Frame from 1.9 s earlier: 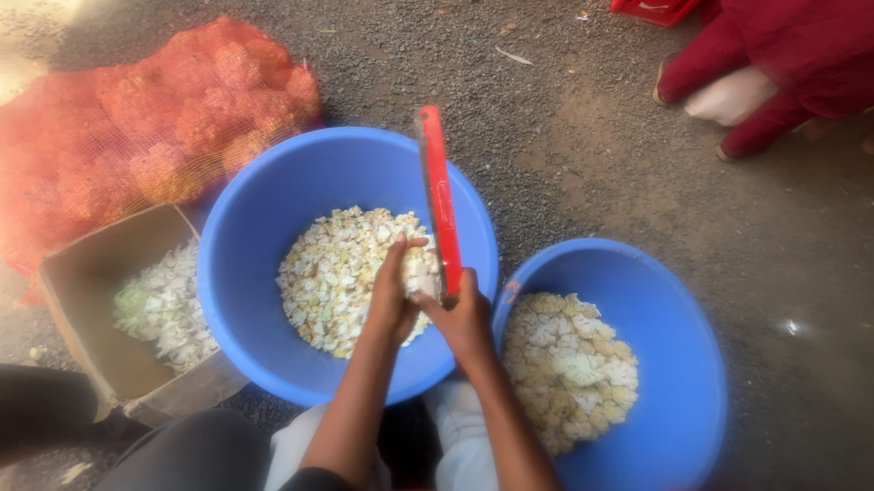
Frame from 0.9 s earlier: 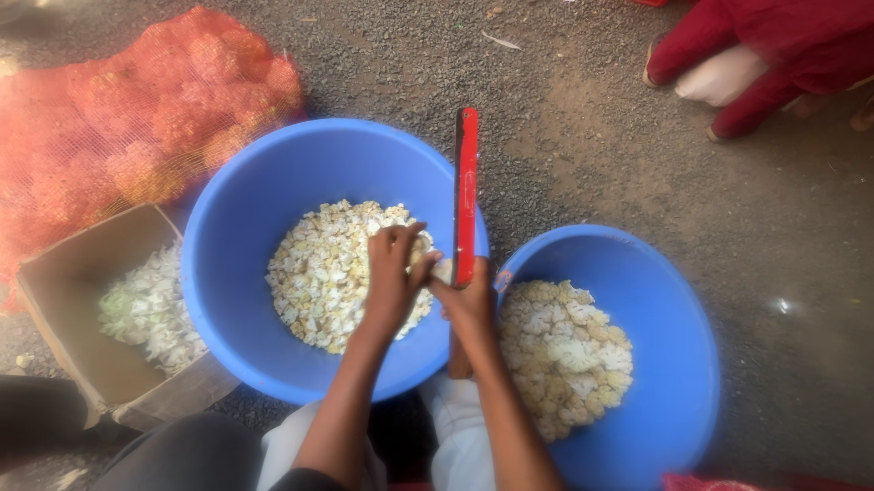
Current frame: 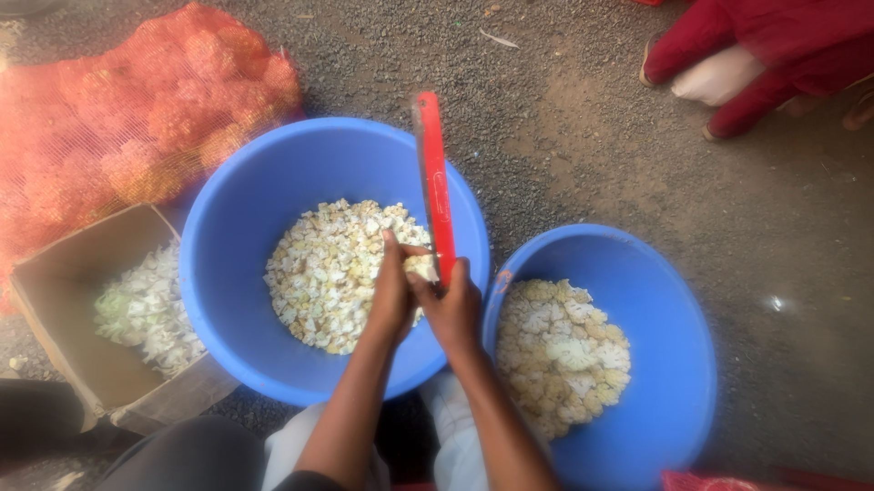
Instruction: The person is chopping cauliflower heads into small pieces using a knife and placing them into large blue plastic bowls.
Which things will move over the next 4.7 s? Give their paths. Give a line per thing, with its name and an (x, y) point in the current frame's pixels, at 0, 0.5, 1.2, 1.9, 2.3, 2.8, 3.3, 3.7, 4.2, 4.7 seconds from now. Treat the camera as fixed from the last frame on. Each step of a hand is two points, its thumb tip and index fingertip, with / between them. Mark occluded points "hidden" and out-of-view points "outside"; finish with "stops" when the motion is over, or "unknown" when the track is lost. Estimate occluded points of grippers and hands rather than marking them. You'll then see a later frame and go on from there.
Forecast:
long red knife with wooden handle: (441, 225) (417, 239) (455, 246) (475, 261) (399, 238) (393, 237) (411, 242) (382, 238) (391, 255) (449, 233)
cauliflower floret: (419, 267) (413, 268) (409, 250) (403, 266) (398, 256) (402, 260) (401, 261) (398, 260) (396, 263) (417, 260)
left hand: (386, 235)/(427, 257) (379, 238)/(426, 252) (375, 227)/(414, 225) (397, 224)/(403, 241) (369, 217)/(408, 238) (395, 223)/(418, 242) (385, 223)/(411, 222) (405, 244)/(409, 223) (391, 236)/(408, 243) (411, 258)/(412, 251)
right hand: (409, 273)/(441, 270) (413, 270)/(410, 280) (464, 272)/(433, 310) (449, 285)/(451, 291) (416, 298)/(421, 286) (417, 300)/(424, 281) (416, 299)/(423, 289) (396, 306)/(408, 288) (414, 291)/(424, 270) (448, 270)/(455, 260)

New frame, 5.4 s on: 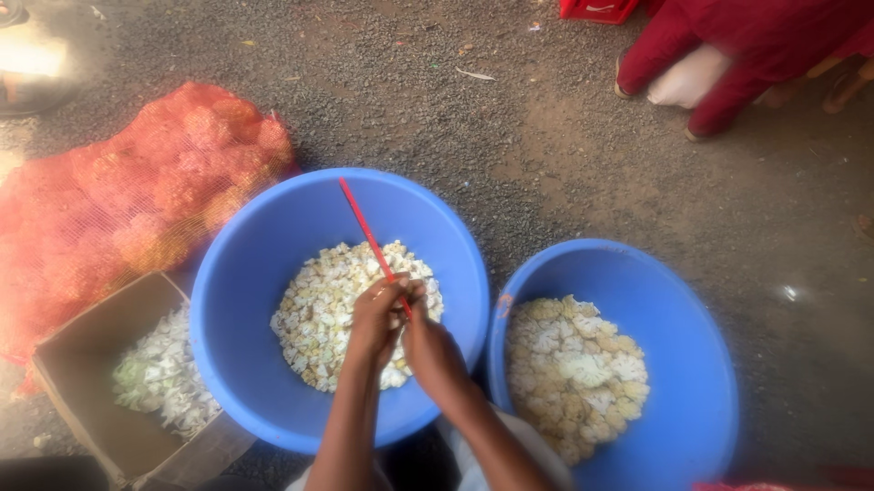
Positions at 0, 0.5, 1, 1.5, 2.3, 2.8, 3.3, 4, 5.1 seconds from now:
long red knife with wooden handle: (391, 277) (410, 270) (381, 281) (387, 285) (439, 251) (451, 260) (429, 252) (436, 260) (414, 272)
cauliflower floret: (400, 301) (381, 303) (401, 301) (402, 305) hidden hidden hidden hidden hidden
cauliflower floret: hidden hidden hidden hidden hidden hidden (373, 331) (419, 299) (405, 300)
left hand: (406, 282)/(412, 279) (380, 285)/(370, 274) (387, 272)/(403, 278) (399, 278)/(410, 274) (402, 360)/(364, 354) (396, 339)/(365, 331) (348, 310)/(344, 303) (405, 279)/(427, 268) (392, 278)/(415, 274)
right hand: (409, 324)/(419, 301) (418, 311)/(424, 303) (401, 332)/(406, 310) (420, 319)/(429, 306) (446, 296)/(455, 284) (462, 307)/(471, 300) (436, 296)/(439, 291) (405, 320)/(443, 299) (410, 308)/(411, 321)

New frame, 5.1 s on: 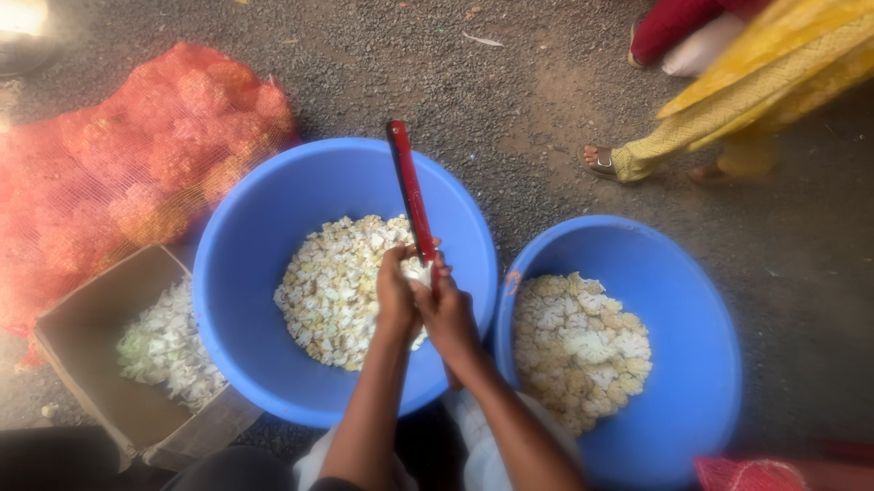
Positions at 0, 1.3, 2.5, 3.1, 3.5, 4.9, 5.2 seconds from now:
long red knife with wooden handle: (423, 243) (315, 313) (395, 247) (458, 252) (458, 237) (562, 246) (558, 290)
left hand: (402, 249)/(426, 245) (399, 233)/(409, 229) (413, 250)/(430, 250) (425, 254)/(432, 245) (420, 262)/(418, 246) (553, 313)/(546, 342) (559, 355)/(559, 356)
right hand: (419, 280)/(420, 293) (337, 368)/(333, 334) (417, 313)/(429, 297) (437, 277)/(437, 282) (451, 280)/(452, 271) (567, 254)/(566, 230) (605, 351)/(603, 358)

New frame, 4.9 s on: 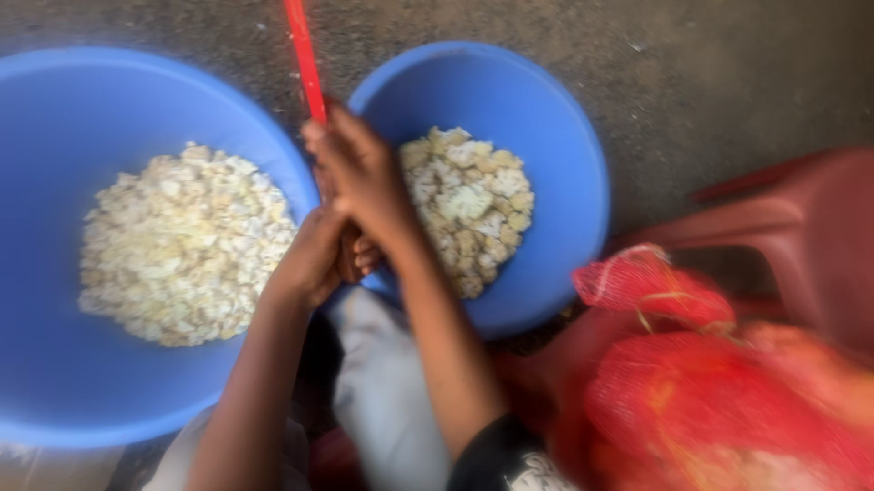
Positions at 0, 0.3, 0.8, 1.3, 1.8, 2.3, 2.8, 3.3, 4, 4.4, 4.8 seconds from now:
long red knife with wooden handle: (318, 116) (389, 163) (395, 163) (296, 140) (330, 121) (229, 174) (233, 180) (252, 150) (238, 163) (240, 156) outside
cauliflower floret: hidden hidden (455, 241) (364, 245) (279, 242) (221, 226) (219, 226) (222, 240) (240, 229) (233, 209) (223, 217)
left hand: (352, 199)/(365, 232) (416, 230)/(419, 231) (415, 236)/(410, 222) (331, 236)/(338, 209) (252, 234)/(283, 213) (184, 222)/(204, 198) (197, 214)/(192, 208) (192, 230)/(228, 235) (225, 220)/(254, 211) (201, 198)/(243, 194) (190, 204)/(227, 190)
right hand: (318, 126)/(314, 93) (476, 201)/(481, 207) (464, 225)/(463, 230) (392, 174)/(407, 169) (317, 179)/(303, 163) (233, 234)/(255, 220) (214, 250)/(238, 226) (234, 239)/(258, 205) (244, 214)/(266, 230) (277, 187)/(273, 244) outside

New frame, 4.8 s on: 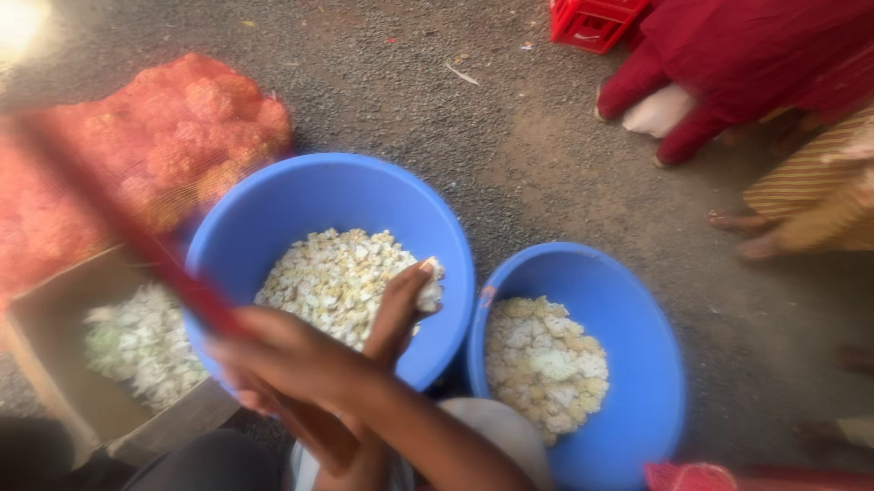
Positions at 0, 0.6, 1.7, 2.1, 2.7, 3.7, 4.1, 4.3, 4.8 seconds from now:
long red knife with wooden handle: (205, 303) (436, 257) (443, 257) (435, 269) (409, 268) (418, 279) (400, 272) stops
cauliflower floret: (429, 285) (430, 291) (416, 284) (419, 286) (417, 290) (407, 289) (412, 289) (412, 291) (411, 297)
left hand: (424, 268)/(436, 270) (430, 278)/(437, 280) (404, 262)/(402, 253) (402, 258)/(410, 247) (373, 259)/(422, 267) (377, 253)/(414, 265) (412, 262)/(418, 271) (412, 263)/(417, 272) (408, 271)/(416, 270)
right hand: (242, 327)/(232, 330) (444, 304)/(458, 273) (438, 289)/(434, 284) (410, 296)/(425, 304) (422, 291)/(415, 312) (433, 329)/(442, 306) (420, 339)/(438, 297) stops

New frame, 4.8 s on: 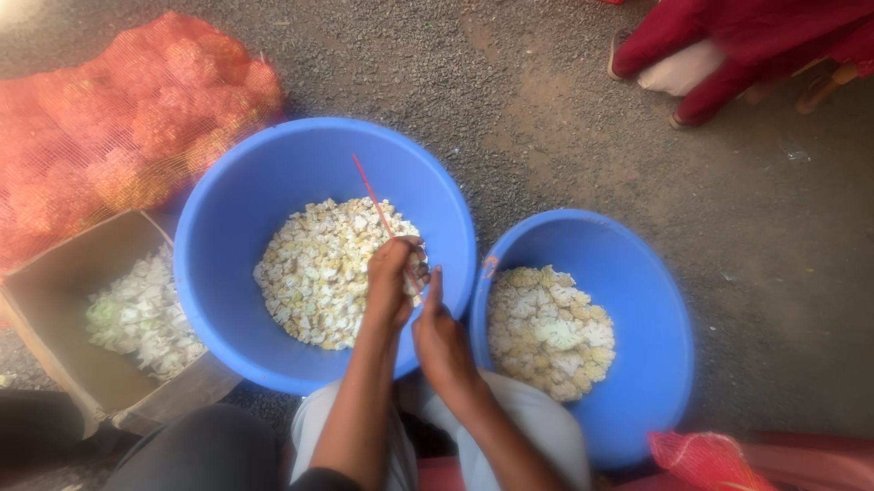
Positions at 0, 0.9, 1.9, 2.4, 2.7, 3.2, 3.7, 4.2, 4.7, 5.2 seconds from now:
long red knife with wooden handle: (397, 245) (399, 240) (407, 235) (424, 225) (400, 241) (392, 250) (385, 232) (387, 252) (397, 248) (381, 246)
cauliflower floret: (412, 271) (408, 263) (401, 268) (411, 264) (410, 263) (397, 270) (408, 270) (396, 271) stops
left hand: (409, 244)/(418, 244) (388, 233)/(416, 238) (387, 240)/(409, 247) (392, 246)/(416, 246) (398, 239)/(408, 246) (394, 240)/(405, 249) (399, 235)/(412, 252) (389, 241)/(406, 249) (389, 234)/(414, 245) (395, 251)/(406, 243)
right hand: (424, 318)/(443, 272) (429, 291)/(434, 258) (400, 289)/(415, 281) (435, 272)/(444, 260) (417, 293)/(427, 286) (417, 286)/(428, 285) (407, 296)/(418, 287) (413, 286)/(423, 285) (404, 294)/(411, 282) (389, 302)/(399, 277)

